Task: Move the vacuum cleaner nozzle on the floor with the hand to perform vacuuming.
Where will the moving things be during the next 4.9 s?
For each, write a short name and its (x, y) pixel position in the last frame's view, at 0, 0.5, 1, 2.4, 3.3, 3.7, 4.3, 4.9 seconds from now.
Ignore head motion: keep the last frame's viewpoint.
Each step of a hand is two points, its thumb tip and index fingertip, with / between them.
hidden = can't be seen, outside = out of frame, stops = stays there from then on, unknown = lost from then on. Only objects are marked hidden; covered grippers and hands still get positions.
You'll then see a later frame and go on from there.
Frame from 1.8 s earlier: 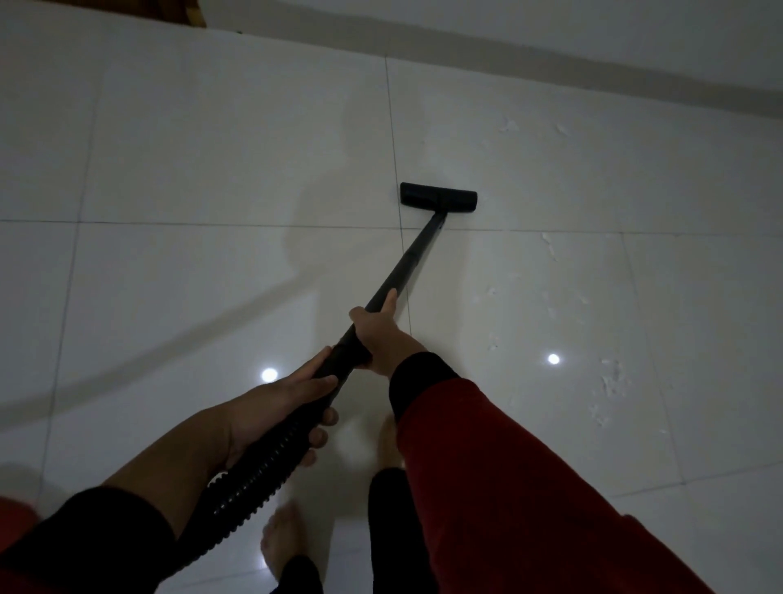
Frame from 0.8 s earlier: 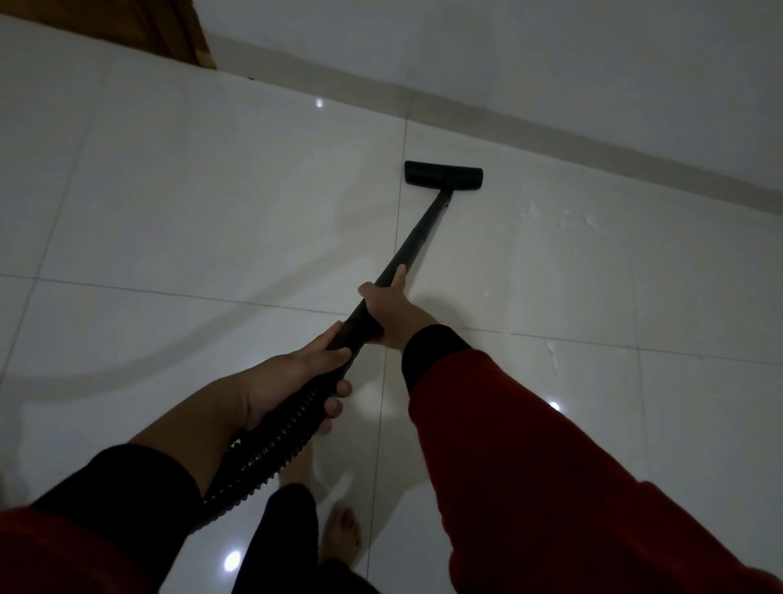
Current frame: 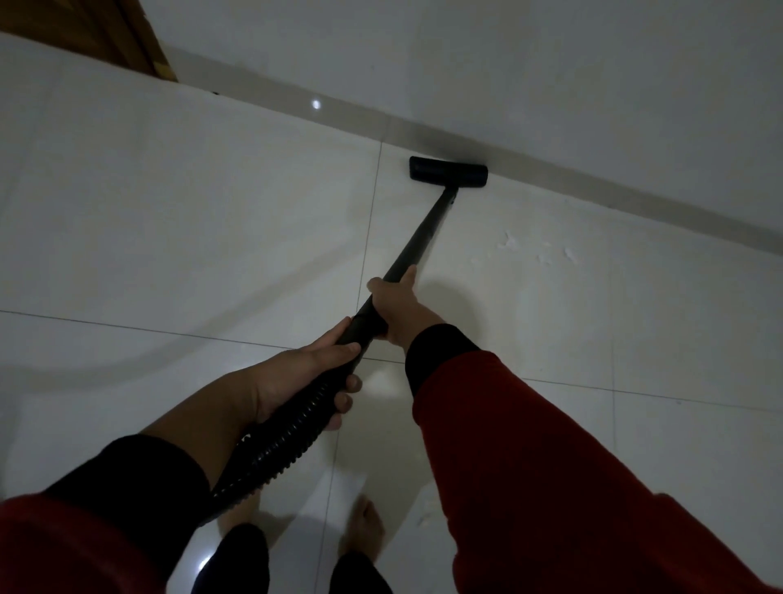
black vacuum hose with wand and nozzle: (394, 276) (456, 334) (452, 401) outside outside outside outside outside
left hand: (363, 344)/(371, 312) (438, 419)/(438, 378) (425, 508)/(426, 449) outside outside outside outside unknown
right hand: (368, 289)/(409, 270) (427, 339)/(451, 318) (423, 398)/(448, 370) outside/(415, 558) outside outside outside outside

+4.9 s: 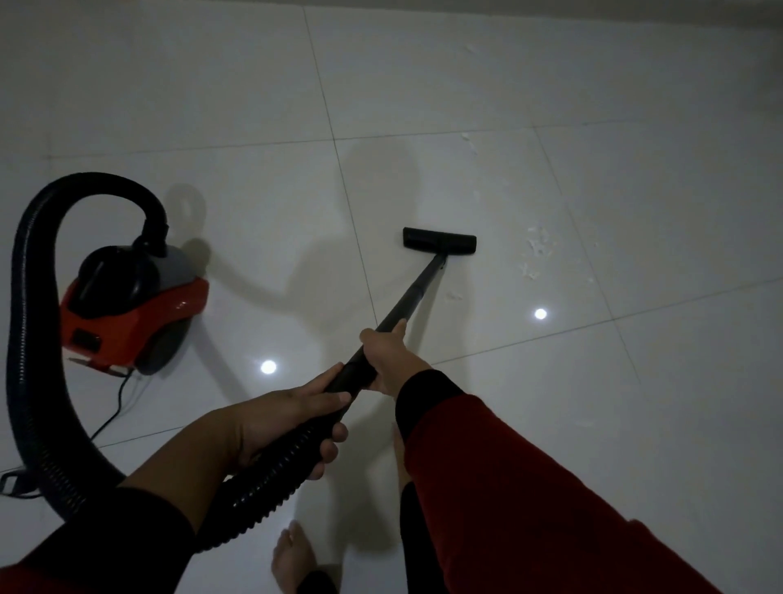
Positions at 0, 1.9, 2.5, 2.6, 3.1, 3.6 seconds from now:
black vacuum hose with wand and nozzle: (385, 327) (419, 433) (515, 355) (520, 340) (504, 270) (473, 167)
left hand: (353, 397)/(363, 359) (359, 510)/(382, 471) (503, 417)/(500, 383) (513, 400)/(511, 368) (512, 318)/(498, 295) (473, 190)/(461, 181)
right hand: (360, 339)/(394, 321) (386, 432)/(436, 420) (480, 369)/(509, 349) (485, 356)/(512, 335) (476, 289)/(498, 268) (453, 186)/(477, 175)

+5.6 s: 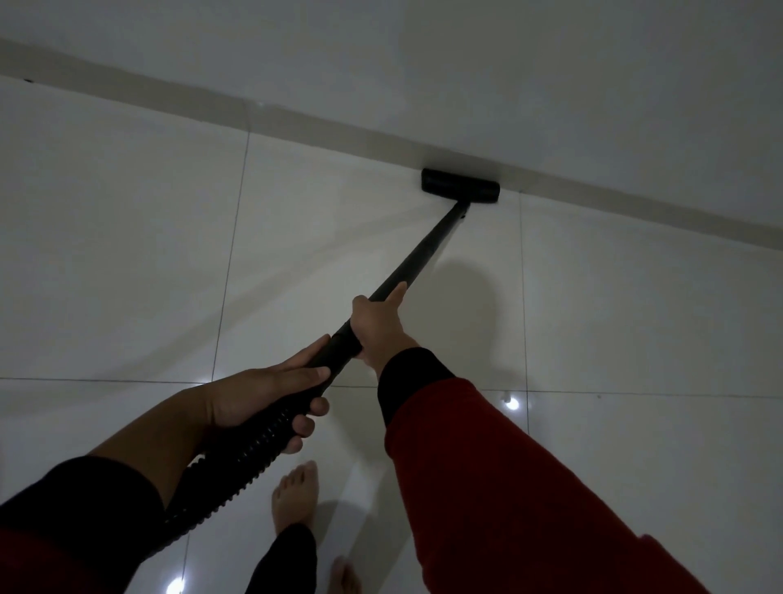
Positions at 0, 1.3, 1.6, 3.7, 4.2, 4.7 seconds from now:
black vacuum hose with wand and nozzle: (382, 294) (466, 472) outside outside outside outside
left hand: (324, 362)/(341, 328) outside/(439, 545) outside outside outside outside
right hand: (357, 307)/(404, 284) (428, 470)/(472, 429) outside/(450, 540) outside outside outside

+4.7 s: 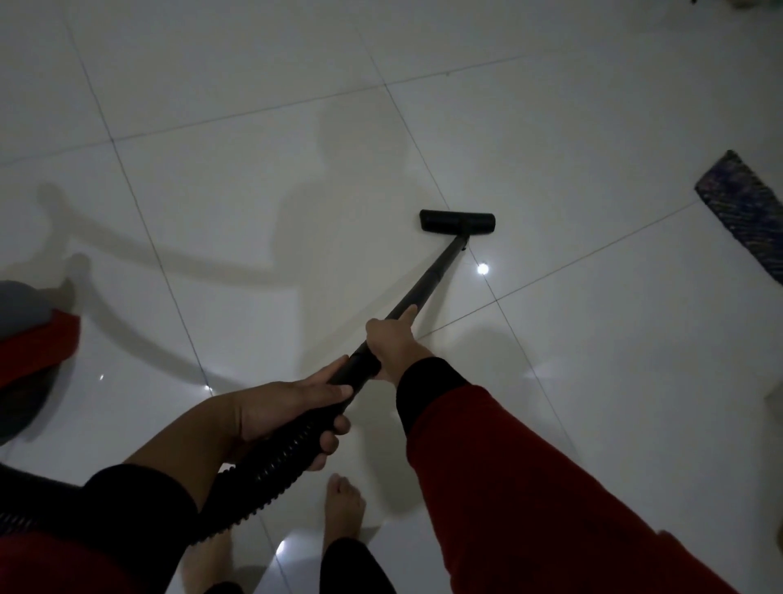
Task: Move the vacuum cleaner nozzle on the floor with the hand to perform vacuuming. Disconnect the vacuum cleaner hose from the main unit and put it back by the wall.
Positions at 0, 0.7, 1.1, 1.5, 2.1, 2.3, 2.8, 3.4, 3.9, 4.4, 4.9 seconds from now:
black vacuum hose with wand and nozzle: (395, 315) (281, 430) (223, 451) (298, 359) (314, 222) (213, 214) outside outside outside outside outside
left hand: (353, 390)/(366, 353) (148, 542)/(206, 473) (27, 577)/(114, 499) (191, 430)/(224, 389) (262, 274)/(270, 242) (146, 283)/(157, 244) outside outside outside outside outside
right hand: (372, 331)/(415, 310) (261, 421)/(323, 404) (204, 438)/(284, 428) (280, 360)/(340, 355) (298, 240)/(344, 226) (202, 237)/(253, 217) outside outside outside outside outside

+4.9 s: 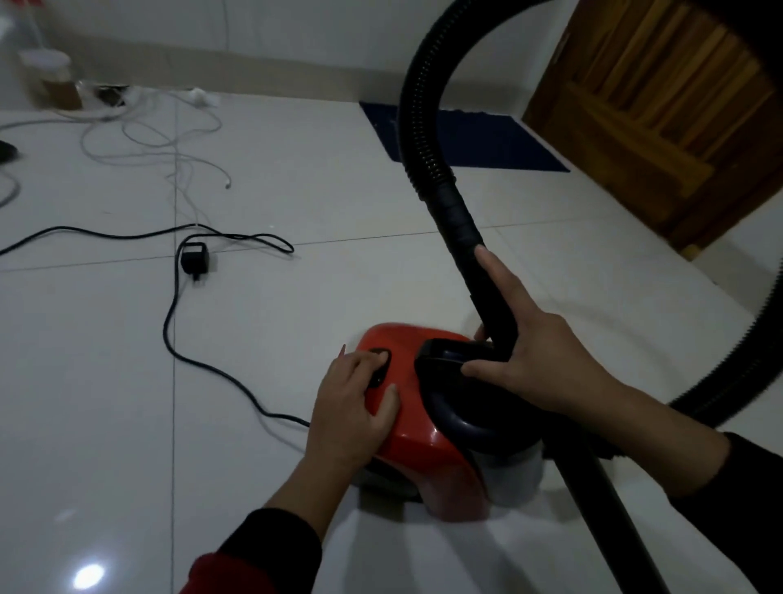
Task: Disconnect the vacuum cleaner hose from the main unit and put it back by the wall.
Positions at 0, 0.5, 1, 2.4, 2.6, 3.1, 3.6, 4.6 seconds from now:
black vacuum hose with wand and nozzle: (497, 318) (484, 329) (483, 337) (536, 276) (562, 215) outside outside outside
red and black canister vacuum unit: (440, 410) (440, 410) (440, 410) (441, 365) (453, 328) (611, 81) outside (349, 43)
left hand: (395, 383)/(386, 360) (403, 384)/(384, 369) (397, 399)/(387, 355) (481, 288)/(465, 267) (499, 238)/(477, 219) outside outside outside
right hand: (457, 372)/(479, 247) (456, 365)/(462, 252) (460, 371)/(464, 264) (514, 308)/(522, 204) (539, 247)/(552, 135) outside outside outside

